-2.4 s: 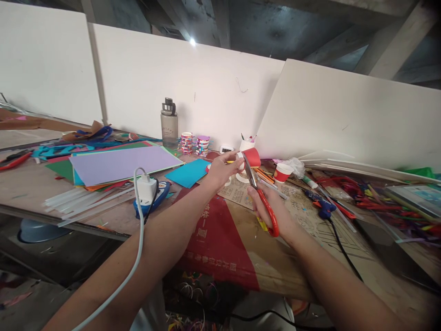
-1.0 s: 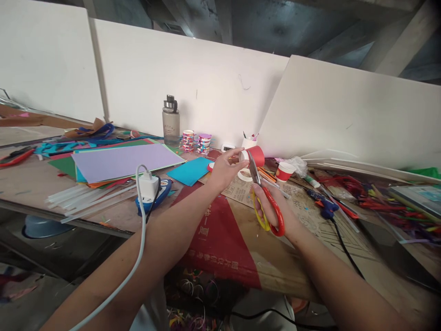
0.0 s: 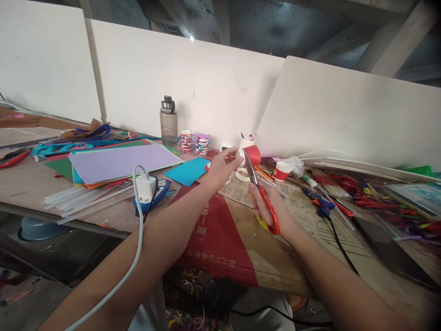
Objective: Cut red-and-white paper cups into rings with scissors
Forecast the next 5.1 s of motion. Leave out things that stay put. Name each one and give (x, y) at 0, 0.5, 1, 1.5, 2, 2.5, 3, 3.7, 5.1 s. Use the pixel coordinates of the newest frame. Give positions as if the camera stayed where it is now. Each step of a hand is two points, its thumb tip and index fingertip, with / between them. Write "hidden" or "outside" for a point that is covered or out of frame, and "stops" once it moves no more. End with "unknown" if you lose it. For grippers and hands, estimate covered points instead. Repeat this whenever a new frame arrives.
red-and-yellow handled scissors: (260, 190) (259, 190) (258, 192) (259, 191) (259, 191) (263, 190) (272, 183) (267, 179) (261, 180)
red-and-white paper cup body: (252, 155) (250, 156) (250, 156) (250, 156) (250, 158) (336, 231) stops
white paper cup base: hidden hidden hidden hidden hidden (236, 166) (235, 169) (245, 182) (246, 157)
left hand: (246, 158)/(242, 152) (245, 154)/(241, 151) (245, 156)/(241, 150) (246, 158)/(241, 151) (246, 161)/(241, 154) (241, 161)/(240, 158) (241, 167)/(239, 164) (253, 180)/(250, 175) (257, 163)/(251, 150)
right hand: (247, 185)/(253, 197) (244, 189)/(252, 197) (245, 188)/(252, 198) (246, 187)/(252, 198) (245, 186)/(254, 199) (251, 181)/(256, 195) (256, 177)/(263, 184) (257, 177)/(258, 169) (258, 182)/(254, 172)

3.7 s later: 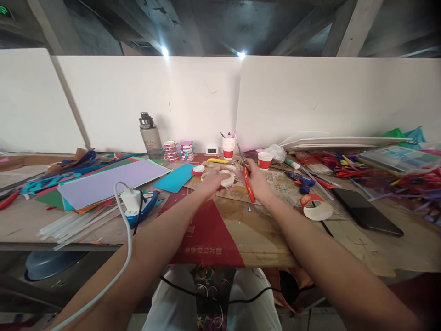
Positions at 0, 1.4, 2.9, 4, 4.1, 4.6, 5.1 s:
white paper cup base: (227, 178) (220, 156) (220, 157) (220, 155) (222, 158) (221, 157) (217, 157)
left hand: (233, 175)/(230, 171) (228, 160)/(225, 149) (224, 158)/(225, 156) (216, 151)/(222, 154) (218, 154)/(224, 157) (214, 147)/(223, 158) (210, 145)/(222, 153)

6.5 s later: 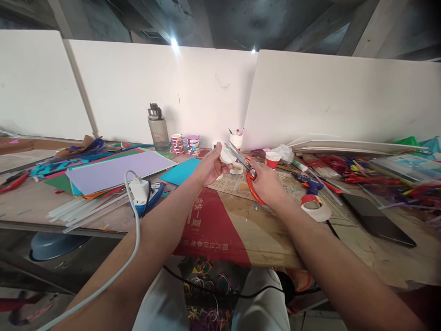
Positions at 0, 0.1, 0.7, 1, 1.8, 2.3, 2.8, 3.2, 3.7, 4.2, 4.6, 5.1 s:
white paper cup base: (227, 154) (227, 154) (229, 155) (227, 154) (225, 155) (223, 154) (223, 154) (221, 153) (222, 157) (218, 157) (225, 154) (232, 155)
left hand: (221, 139)/(232, 152) (219, 137)/(233, 151) (223, 140)/(230, 151) (218, 137)/(232, 151) (216, 137)/(230, 153) (213, 136)/(226, 150) (215, 136)/(227, 154) (209, 135)/(227, 152) (214, 137)/(227, 156) (208, 135)/(224, 156) (227, 145)/(228, 148) (238, 165)/(234, 149)
right hand: (251, 173)/(247, 165) (251, 173)/(247, 165) (250, 173)/(247, 164) (250, 174)/(247, 166) (248, 175)/(246, 167) (250, 175)/(246, 168) (248, 175)/(244, 168) (248, 176)/(245, 169) (248, 176)/(243, 165) (248, 177)/(243, 170) (247, 173)/(245, 176) (246, 168)/(244, 165)

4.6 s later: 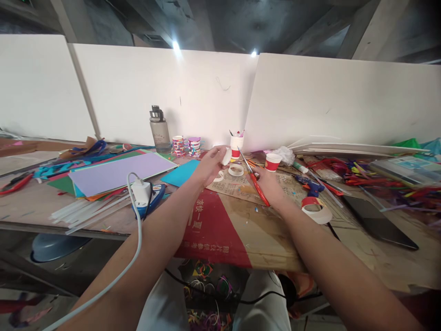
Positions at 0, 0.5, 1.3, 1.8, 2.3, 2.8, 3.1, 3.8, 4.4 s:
red-and-yellow handled scissors: (253, 177) (254, 172) (245, 178) (245, 178) (245, 178) (251, 178) (243, 191) (232, 201) (232, 201)
white paper cup base: (226, 156) (232, 157) (228, 154) (229, 154) (227, 155) (202, 157) (195, 159) (198, 166) (196, 174)
left hand: (228, 147)/(229, 151) (238, 167)/(234, 151) (237, 163)/(226, 151) (237, 163)/(226, 150) (237, 163)/(226, 149) (205, 153)/(204, 150) (195, 154)/(194, 154) (199, 167)/(199, 161) (202, 161)/(201, 159)
right hand: (247, 175)/(246, 178) (246, 170)/(245, 167) (242, 179)/(238, 174) (243, 179)/(238, 174) (241, 177)/(239, 177) (249, 178)/(248, 175) (238, 192)/(235, 187) (239, 183)/(240, 183) (238, 181)/(236, 184)

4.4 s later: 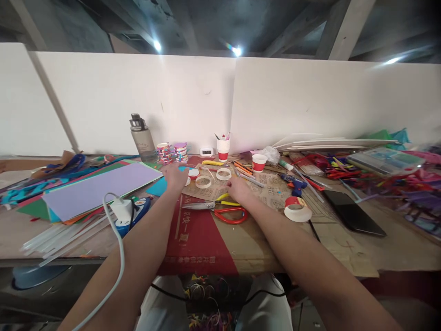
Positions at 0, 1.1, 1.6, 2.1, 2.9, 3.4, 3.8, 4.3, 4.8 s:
red-and-yellow handled scissors: (220, 207) (220, 207) (220, 207) (220, 207) (220, 207) (220, 207) (220, 207) (218, 208) (227, 175)
red-and-white paper cup body: (297, 209) (297, 209) (297, 209) (297, 208) (226, 177) (222, 177) (196, 165) (166, 147) (191, 151)
left hand: (189, 169)/(188, 168) (238, 192)/(240, 193) (241, 195)/(244, 197) (240, 194)/(241, 197) (223, 172)/(224, 178) (217, 168)/(220, 174) (191, 163)/(191, 163) (169, 149)/(165, 154) (185, 150)/(186, 157)
right hand: (227, 186)/(225, 189) (228, 183)/(224, 180) (237, 181)/(234, 174) (293, 207)/(288, 195) (222, 176)/(226, 165) (227, 174)/(229, 168) (228, 210)/(218, 203) (229, 216)/(217, 202) (223, 182)/(220, 168)

